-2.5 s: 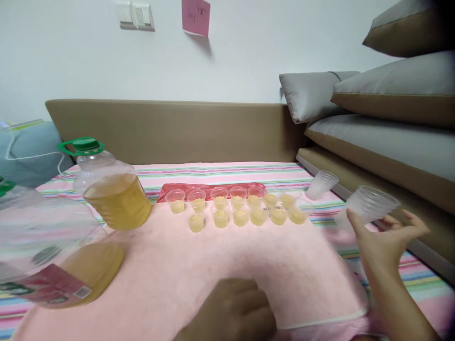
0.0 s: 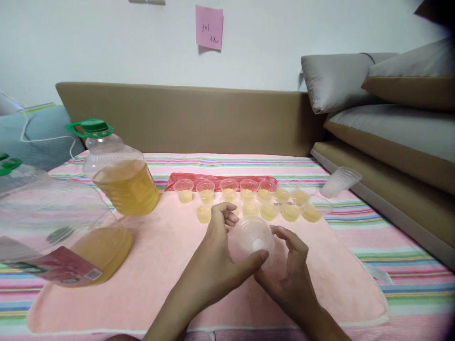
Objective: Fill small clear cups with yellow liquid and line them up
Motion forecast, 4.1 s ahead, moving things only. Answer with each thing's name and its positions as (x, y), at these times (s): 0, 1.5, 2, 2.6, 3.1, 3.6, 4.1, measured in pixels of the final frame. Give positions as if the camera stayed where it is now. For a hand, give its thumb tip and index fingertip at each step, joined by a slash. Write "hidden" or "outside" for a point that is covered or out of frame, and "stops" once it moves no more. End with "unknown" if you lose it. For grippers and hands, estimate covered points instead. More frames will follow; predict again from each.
stack of clear plastic cups: (254, 244) (261, 244) (279, 224) (313, 213) (316, 214) (400, 195) (361, 200)
small clear plastic cup: hidden (241, 237) (222, 225) (238, 243) stops
left hand: (263, 251)/(235, 214) (252, 237)/(223, 203) (224, 234)/(198, 202) (246, 258)/(235, 222) (243, 260)/(231, 217) (234, 224)/(227, 222) (195, 202)/(208, 214)
right hand: (260, 256)/(280, 229) (258, 256)/(277, 230) (273, 240)/(303, 217) (296, 231)/(345, 208) (299, 230)/(346, 209) (368, 202)/(450, 199) (342, 204)/(389, 204)

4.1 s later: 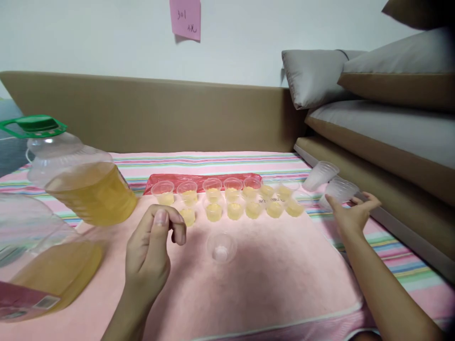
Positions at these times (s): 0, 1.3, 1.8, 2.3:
left hand: (163, 212)/(179, 224) (27, 263)/(24, 340) unknown
right hand: (322, 198)/(363, 197) (382, 213)/(357, 216) (245, 255)/(257, 225) (258, 249)/(262, 232)

